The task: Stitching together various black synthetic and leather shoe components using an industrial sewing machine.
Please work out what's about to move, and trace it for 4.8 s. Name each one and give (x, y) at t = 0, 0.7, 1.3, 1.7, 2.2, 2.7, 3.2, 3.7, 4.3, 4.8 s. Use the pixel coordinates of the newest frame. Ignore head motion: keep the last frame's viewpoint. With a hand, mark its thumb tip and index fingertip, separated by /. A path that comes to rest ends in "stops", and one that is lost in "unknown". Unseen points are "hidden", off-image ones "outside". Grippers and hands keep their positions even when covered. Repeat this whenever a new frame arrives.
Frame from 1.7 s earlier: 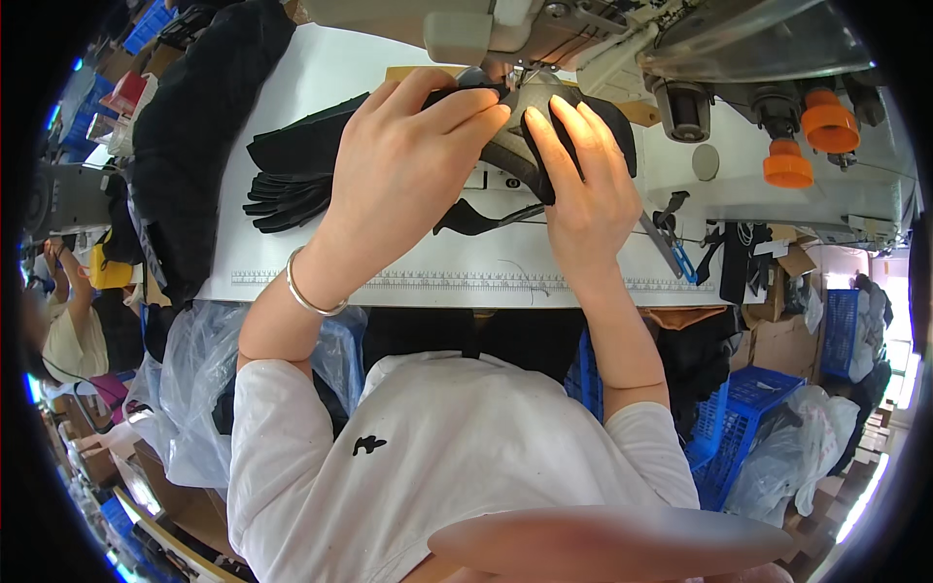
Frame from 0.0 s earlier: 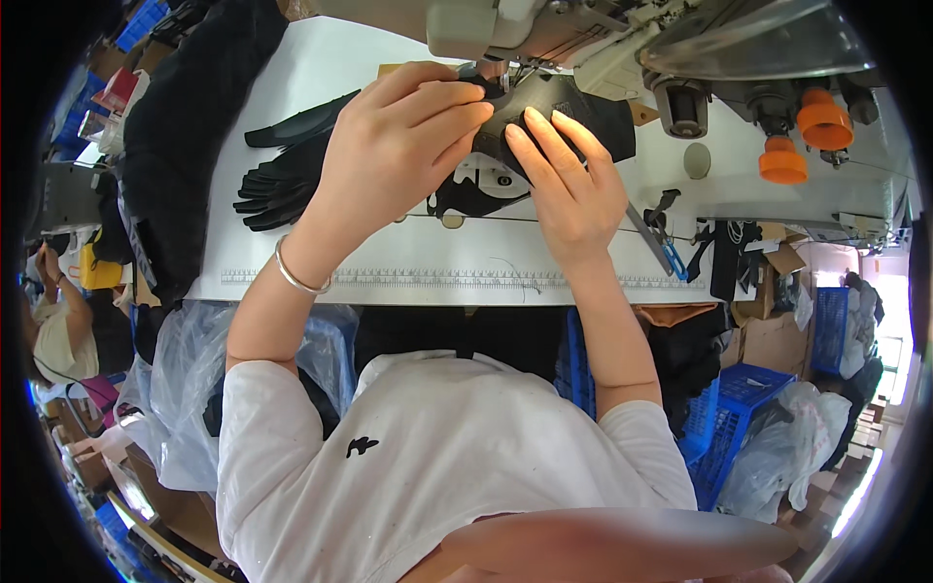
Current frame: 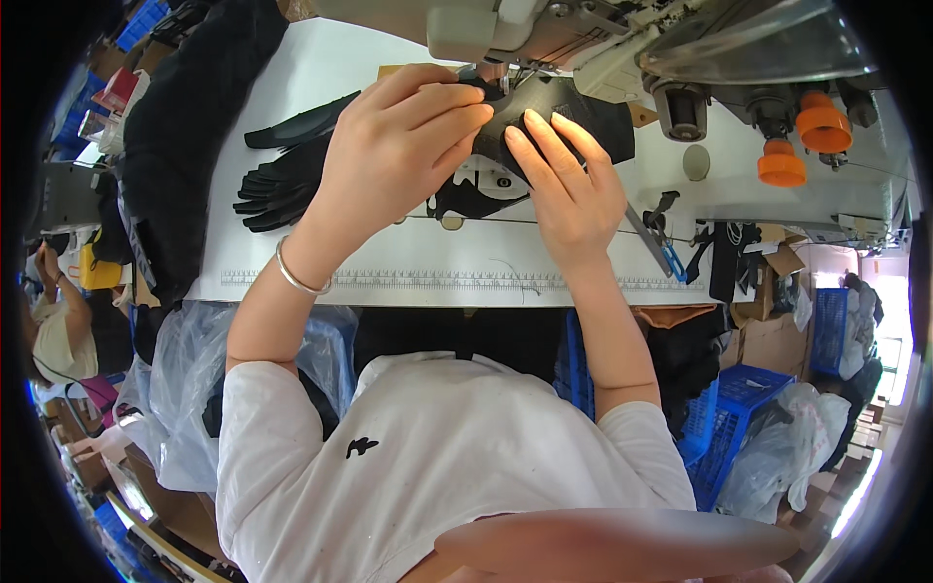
black shoe upper: (525, 111) (514, 131) (520, 147) (493, 160) (498, 185) (503, 189) (508, 184) (506, 170) (501, 148) (523, 113)
left hand: (464, 127)/(475, 111) (482, 124)/(489, 109) (464, 156)/(492, 117) (457, 154)/(490, 119) (465, 174)/(490, 158) (472, 174)/(489, 160) (479, 171)/(497, 152) (480, 154)/(495, 138) (465, 137)/(496, 107) (475, 185)/(511, 145)
right hand: (528, 160)/(514, 133) (549, 145)/(531, 115) (577, 113)/(546, 89) (515, 196)/(534, 136) (521, 203)/(530, 144) (521, 203)/(535, 147) (524, 196)/(538, 142) (533, 173)/(547, 120) (532, 145)/(545, 96) (534, 148)/(556, 100)

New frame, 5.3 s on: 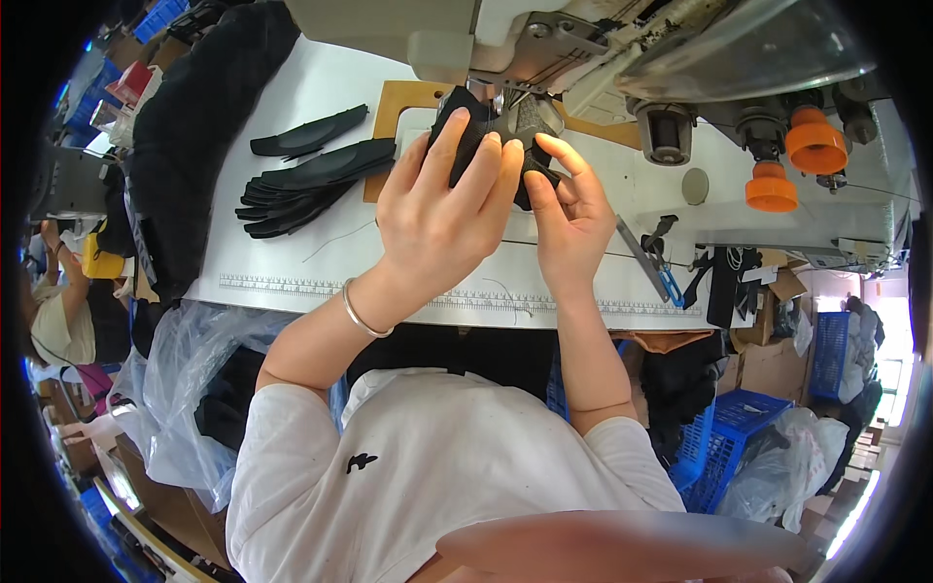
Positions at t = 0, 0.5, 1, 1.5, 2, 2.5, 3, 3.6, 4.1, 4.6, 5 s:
black shoe upper: (510, 131) (508, 127) (500, 117) (498, 118) (483, 124) (475, 123) (467, 114) (503, 117) (516, 143) (520, 154) (525, 146)
left hand: (492, 171)/(502, 150) (492, 173)/(501, 153) (499, 171)/(515, 136) (496, 164)/(504, 140) (511, 157)/(516, 146) (502, 150)/(509, 139) (494, 157)/(494, 141) (490, 151)/(488, 135) (461, 151)/(488, 127) (468, 147)/(492, 131) (479, 152)/(488, 138)
right hand: (524, 176)/(534, 141) (528, 176)/(540, 136) (533, 160)/(547, 120) (535, 163)/(557, 126) (570, 109)/(575, 99) (567, 95)/(573, 83) (574, 129)/(586, 96) (583, 144)/(584, 121) (603, 146)/(544, 111) (592, 162)/(546, 118) (585, 169)/(543, 125)

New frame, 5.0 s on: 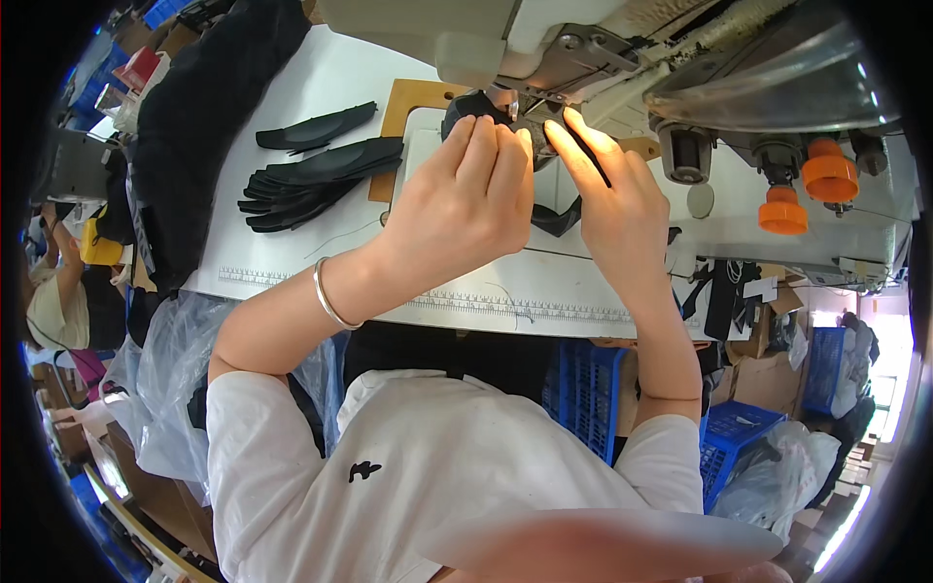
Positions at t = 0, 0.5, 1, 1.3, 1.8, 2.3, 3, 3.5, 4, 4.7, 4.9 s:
black shoe upper: (536, 153) (532, 149) (518, 147) (514, 148) (514, 156) (515, 144) (514, 137) (507, 137) (502, 144) (510, 171) (515, 175)
left hand: (490, 156)/(501, 142) (477, 156)/(503, 133) (451, 144)/(495, 123) (451, 128)/(485, 113) (447, 121)/(484, 108) (472, 153)/(485, 137) (479, 164)/(489, 148) (497, 161)/(496, 156) (444, 149)/(437, 134) (479, 186)/(501, 157) (483, 184)/(508, 157)
right hand: (594, 178)/(555, 133) (577, 198)/(552, 143) (558, 211)/(546, 150) (556, 198)/(546, 141) (555, 189)/(545, 136) (571, 137)/(577, 118) (559, 127)/(572, 109) (551, 124)/(582, 89) (571, 138)/(576, 118) (539, 169)/(539, 142) (543, 163)/(542, 132)

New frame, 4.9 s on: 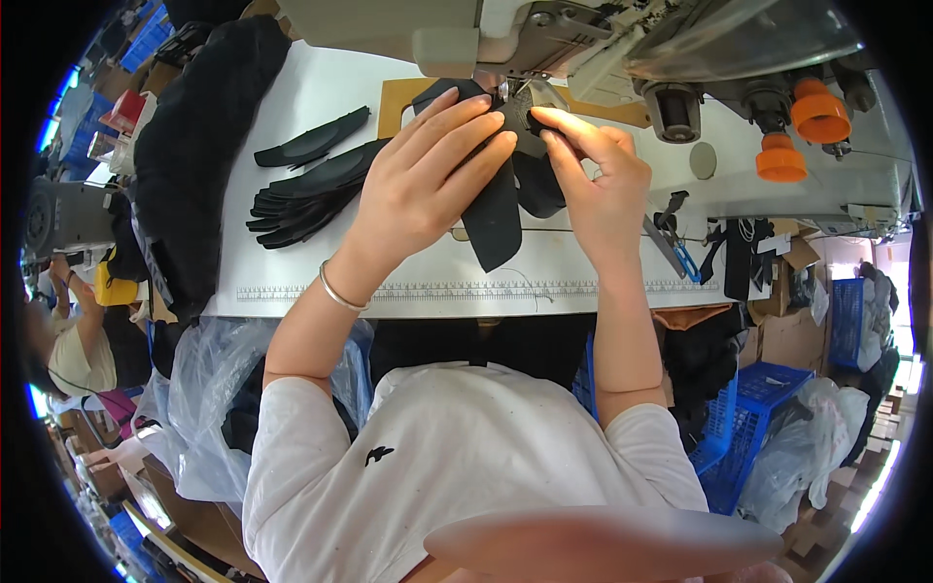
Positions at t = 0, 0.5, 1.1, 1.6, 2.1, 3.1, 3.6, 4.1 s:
black shoe upper: (513, 157) (515, 159) (509, 151) (518, 161) (527, 159) (527, 174) (512, 174) (501, 178)
left hand: (483, 170)/(503, 141) (481, 174)/(504, 142) (480, 156)/(498, 121) (476, 162)/(501, 141) (482, 168)/(504, 142) (483, 160)/(513, 135) (471, 154)/(504, 128) (469, 156)/(493, 134)
right hand: (539, 142)/(533, 112) (544, 141)/(535, 114) (539, 159)/(532, 104) (543, 159)/(525, 104) (543, 179)/(531, 112) (544, 174)/(534, 115) (525, 173)/(532, 115) (514, 168)/(529, 115)

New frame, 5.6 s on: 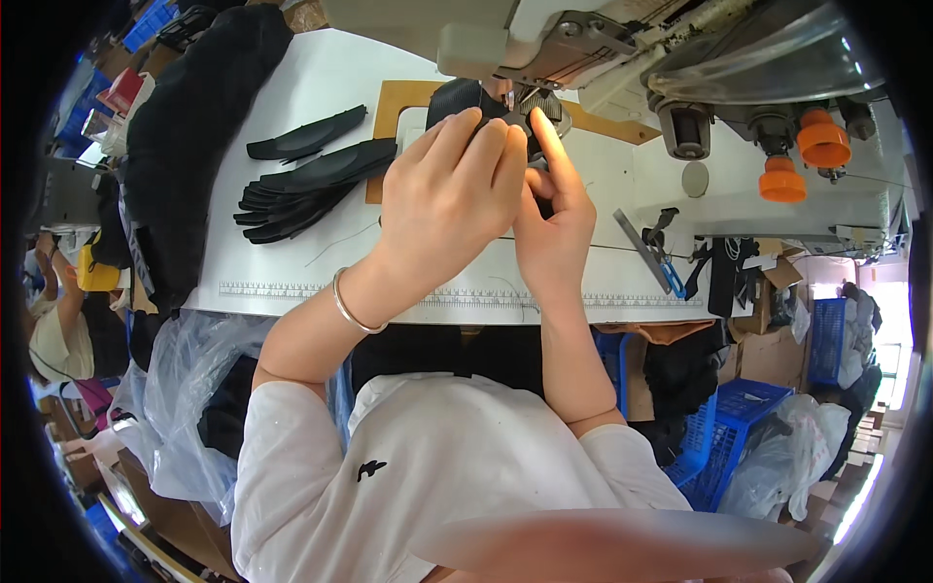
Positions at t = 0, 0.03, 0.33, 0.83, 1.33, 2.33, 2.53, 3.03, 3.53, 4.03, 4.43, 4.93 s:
black shoe upper: (503, 117) (503, 115) (503, 116) (508, 117) (505, 114) (520, 145) (517, 148) (520, 151) (509, 162) (509, 163) (509, 162) (472, 157)
left hand: (485, 169)/(499, 138) (483, 172)/(496, 142) (490, 163)/(512, 130) (485, 159)/(499, 137) (481, 161)/(495, 139) (486, 164)/(502, 134) (478, 159)/(497, 126) (475, 147)/(497, 122) (484, 122)/(489, 111) (486, 124)/(488, 112) (488, 122)/(489, 112) (414, 70)/(426, 42)
right hand: (505, 182)/(538, 116) (506, 183)/(538, 117) (504, 180)/(539, 115) (497, 174)/(537, 116) (500, 172)/(536, 115) (534, 151)/(541, 112) (530, 154)/(536, 114) (542, 143)/(541, 108) (539, 132)/(540, 101) (539, 133)/(538, 102) (538, 135)/(538, 103) (492, 178)/(502, 139)

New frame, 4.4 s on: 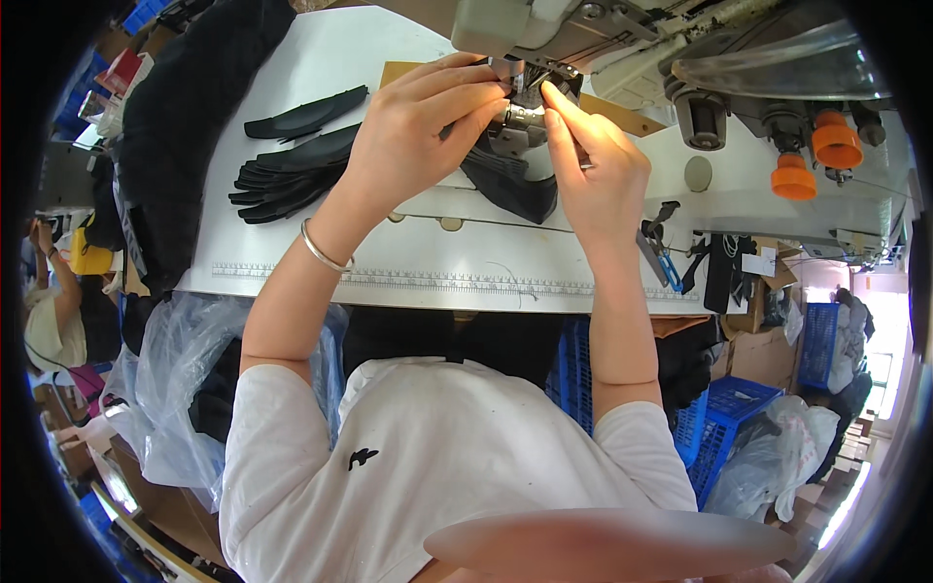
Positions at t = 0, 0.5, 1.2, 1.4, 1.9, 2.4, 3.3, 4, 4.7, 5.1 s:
black shoe upper: (510, 146) (473, 138) (508, 145) (509, 147) (513, 149) (511, 150) (497, 135) (528, 127) (527, 126) (532, 115)
left hand: (490, 104)/(492, 94) (416, 50)/(430, 22) (462, 126)/(489, 94) (465, 128)/(486, 94) (451, 127)/(492, 94) (461, 129)/(487, 97) (440, 132)/(475, 82) (524, 169)/(522, 130) (527, 169)/(528, 129) (541, 165)/(535, 131)
right hand: (541, 120)/(542, 88) (493, 161)/(505, 121) (533, 145)/(527, 113) (531, 145)/(525, 113) (534, 145)/(527, 112) (538, 142)/(529, 114) (541, 147)/(535, 109) (555, 129)/(565, 106) (563, 116)/(577, 94) (583, 117)/(593, 88)

